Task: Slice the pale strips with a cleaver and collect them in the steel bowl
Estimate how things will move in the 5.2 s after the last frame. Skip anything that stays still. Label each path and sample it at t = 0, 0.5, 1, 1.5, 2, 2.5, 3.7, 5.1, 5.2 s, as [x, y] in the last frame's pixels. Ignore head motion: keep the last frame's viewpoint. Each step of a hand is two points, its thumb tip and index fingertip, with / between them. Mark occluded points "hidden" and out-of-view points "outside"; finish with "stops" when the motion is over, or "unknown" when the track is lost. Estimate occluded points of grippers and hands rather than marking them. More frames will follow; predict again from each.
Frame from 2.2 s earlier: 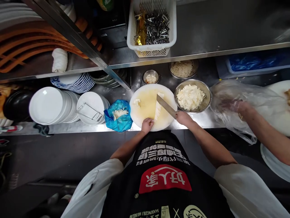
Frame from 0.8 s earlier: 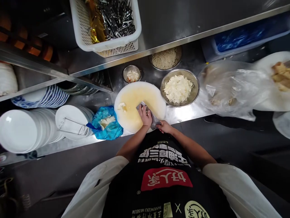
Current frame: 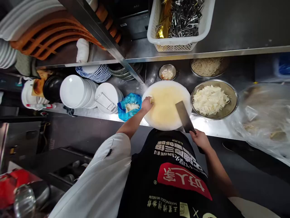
steel cleaver: [184, 117] [176, 116] [175, 115] [178, 114] [171, 117] [169, 113] [167, 116] [173, 116] [173, 117]
small pale chunk: [151, 100] [162, 109] [163, 109] [162, 112] [161, 111] [160, 111] [160, 113] [161, 108] [162, 108]
left hand: [151, 102]/[150, 98] [160, 114]/[161, 112] [158, 115]/[161, 114] [157, 113]/[161, 114] [157, 118]/[160, 116] [158, 117]/[161, 115] [157, 118]/[161, 115] [158, 114]/[159, 111] [158, 114]/[160, 112]
right hand: [190, 131]/[193, 136] [184, 128]/[185, 131] [180, 126]/[183, 131] [182, 127]/[184, 132] [181, 127]/[184, 130] [178, 121]/[181, 122] [178, 125]/[181, 127] [179, 130]/[181, 131] [180, 130]/[181, 132]

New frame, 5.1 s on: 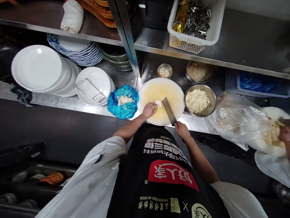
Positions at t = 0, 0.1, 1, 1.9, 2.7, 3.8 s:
steel cleaver: [169, 111] [170, 112] [168, 115] [162, 116] [162, 114] [167, 114]
left hand: [156, 108]/[157, 106] [155, 108]/[156, 107] [152, 109]/[154, 109] [151, 109]/[153, 109] [150, 110]/[153, 109] [167, 107]/[166, 101]
right hand: [176, 124]/[176, 126] [176, 124]/[176, 126] [174, 127]/[175, 129] [170, 128]/[171, 130] [169, 126]/[170, 127] [169, 125]/[170, 129]

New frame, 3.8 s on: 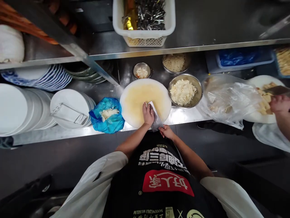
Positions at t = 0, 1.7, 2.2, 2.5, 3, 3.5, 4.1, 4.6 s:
steel cleaver: [155, 116] [146, 89] [152, 120] [152, 116] [157, 114] [165, 115] [163, 110] [162, 102]
long pale strip: hidden hidden [103, 118] [96, 114] [89, 89] [149, 96] [147, 108] [146, 109]
left hand: [153, 110]/[150, 103] [117, 116]/[118, 110] [108, 112]/[107, 110] [98, 110]/[98, 105] [73, 73]/[72, 66] [143, 98]/[141, 94] [137, 124]/[141, 123] [136, 125]/[141, 123]
right hand: [159, 128]/[162, 131] [145, 102]/[145, 97] [152, 137]/[155, 130] [154, 134]/[156, 126] [163, 130]/[163, 120] [172, 130]/[170, 126] [174, 120]/[173, 115] [171, 109]/[170, 105]

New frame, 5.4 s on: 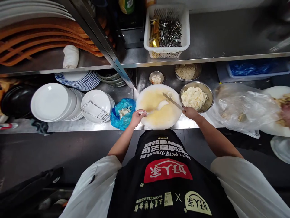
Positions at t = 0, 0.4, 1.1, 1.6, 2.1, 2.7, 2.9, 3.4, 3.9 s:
steel cleaver: [173, 102] [175, 106] [176, 104] [155, 118] [157, 116] [158, 113] [156, 117] [158, 98] [159, 97]
long pale strip: [159, 107] [154, 91] [150, 103] [151, 103] [151, 110] [151, 103] [151, 105] stops
left hand: [146, 113]/[145, 113] [156, 79]/[154, 79] [150, 123]/[152, 122] [149, 127]/[151, 126] [150, 126]/[151, 125] [149, 124]/[150, 125] [148, 126]/[149, 127] [147, 125]/[149, 127] [145, 125]/[147, 125]
right hand: [182, 110]/[182, 109] [184, 115]/[182, 112] [184, 114]/[185, 114] [166, 121]/[169, 124] unknown

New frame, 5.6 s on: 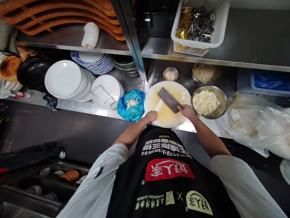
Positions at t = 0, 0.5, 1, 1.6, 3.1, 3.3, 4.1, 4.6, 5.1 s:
steel cleaver: [169, 100] [179, 94] [176, 98] [183, 102] [185, 112] [185, 113] [168, 115] [158, 117] [157, 115]
long pale strip: [160, 105] [163, 102] [163, 102] [163, 103] [170, 109] [171, 108] [159, 112] [168, 108] [168, 108]
left hand: [155, 117]/[156, 116] [154, 117]/[156, 116] [154, 117]/[155, 116] [153, 114]/[157, 114] [157, 123]/[159, 122] [157, 115]/[159, 114] [150, 118]/[151, 118] stops
right hand: [179, 106]/[181, 108] [185, 102]/[188, 104] [183, 105]/[185, 108] [188, 111]/[189, 114] [190, 123]/[191, 128] [190, 124]/[191, 129] [173, 125]/[176, 130] [162, 124]/[164, 129] [161, 125]/[163, 129]

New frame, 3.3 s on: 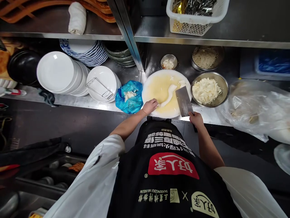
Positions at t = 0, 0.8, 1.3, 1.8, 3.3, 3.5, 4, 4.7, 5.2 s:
steel cleaver: [184, 102] [166, 105] [156, 107] [155, 106] [183, 108] [185, 108] [185, 101] [184, 100] [176, 98]
long pale strip: [169, 98] [157, 103] [166, 99] [167, 98] [166, 96] [166, 96] [167, 96] [168, 74] [159, 90]
left hand: [156, 106]/[157, 105] [148, 109]/[149, 109] stops
right hand: [189, 113]/[190, 118] [172, 114]/[174, 119] [160, 115]/[163, 120] [160, 115]/[162, 120] [185, 119]/[185, 124] [188, 118]/[188, 123] [188, 113]/[189, 118] [187, 112]/[187, 115] [183, 112]/[183, 112]

